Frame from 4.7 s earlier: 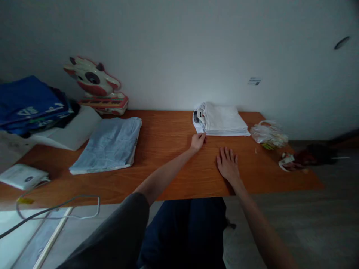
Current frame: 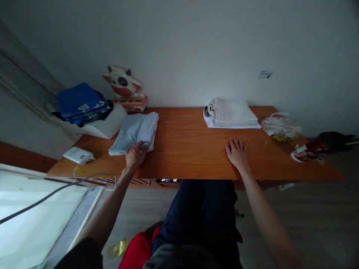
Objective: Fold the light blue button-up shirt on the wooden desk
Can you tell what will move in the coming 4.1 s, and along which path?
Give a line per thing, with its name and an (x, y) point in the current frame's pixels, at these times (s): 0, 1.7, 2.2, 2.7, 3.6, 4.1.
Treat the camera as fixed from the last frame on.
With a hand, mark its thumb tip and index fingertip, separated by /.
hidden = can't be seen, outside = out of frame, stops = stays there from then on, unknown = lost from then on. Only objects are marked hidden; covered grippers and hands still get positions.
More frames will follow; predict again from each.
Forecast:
light blue button-up shirt: (136, 133) hidden (200, 185) (201, 185) stops

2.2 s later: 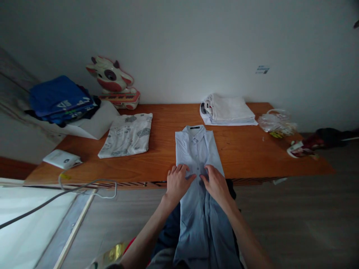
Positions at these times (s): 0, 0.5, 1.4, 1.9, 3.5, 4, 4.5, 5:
light blue button-up shirt: (199, 187) (200, 187) (205, 188) (202, 188) (210, 186) (212, 188) (208, 189) (207, 182)
left hand: (194, 175)/(190, 172) (160, 177)/(159, 172) (172, 169)/(169, 162) (152, 134)/(155, 134) unknown
right hand: (202, 175)/(202, 169) (239, 174)/(237, 168) (234, 174)/(235, 162) (232, 170)/(229, 164) (256, 204)/(256, 201) (259, 213)/(260, 208) (249, 204)/(248, 205) (218, 142)/(224, 134)

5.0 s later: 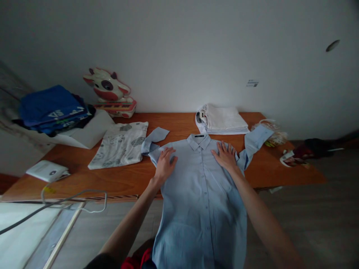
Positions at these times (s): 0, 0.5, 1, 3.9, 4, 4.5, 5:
light blue button-up shirt: (203, 194) (203, 200) (197, 210) (199, 211) (200, 207) (201, 205) (203, 204)
left hand: (175, 158)/(175, 152) (148, 140)/(147, 142) (179, 180)/(187, 181) (174, 158)/(175, 150) (175, 158)/(176, 149) (168, 146)/(169, 146) (169, 160)/(167, 160)
right hand: (213, 152)/(219, 143) (215, 151)/(220, 141) (241, 184)/(230, 168) (296, 244)/(305, 219) (284, 240)/(289, 215) (263, 228)/(268, 209) (251, 218)/(263, 202)

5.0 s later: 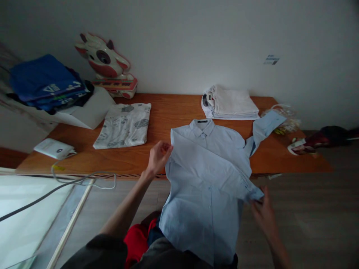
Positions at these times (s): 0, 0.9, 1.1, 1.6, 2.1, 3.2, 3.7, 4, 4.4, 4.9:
light blue button-up shirt: (206, 185) (202, 189) (202, 189) (200, 184) (198, 187) (201, 187) (201, 188) (200, 187) stops
left hand: (173, 143)/(171, 143) (164, 180)/(167, 179) (166, 180)/(167, 186) (166, 196)/(165, 203) (158, 227)/(150, 237) (177, 130)/(174, 130) (173, 131)/(172, 131) (173, 129)/(173, 129) (160, 184)/(156, 182) (171, 217)/(168, 219)
right hand: (251, 199)/(264, 186) (210, 160)/(207, 152) (202, 154)/(200, 147) (171, 139)/(172, 129) (195, 144)/(192, 136) unknown

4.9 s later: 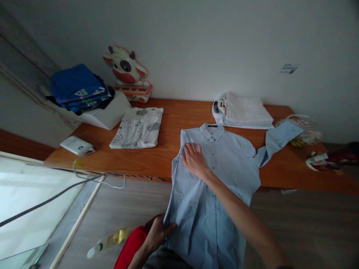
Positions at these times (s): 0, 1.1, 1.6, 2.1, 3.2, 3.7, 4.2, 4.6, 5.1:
light blue button-up shirt: (210, 193) (215, 195) (221, 197) (222, 195) (203, 191) (201, 187) (202, 183) (204, 179) (207, 170)
left hand: (179, 223)/(174, 225) outside/(192, 266) (205, 263)/(210, 266) (191, 218)/(191, 209) unknown
right hand: (182, 157)/(182, 147) (201, 142)/(195, 134) (209, 146)/(207, 133) (210, 146)/(208, 133) (173, 143)/(178, 133) (261, 137)/(269, 136) (314, 173)/(297, 163) (264, 219)/(260, 210) (315, 215)/(305, 210)

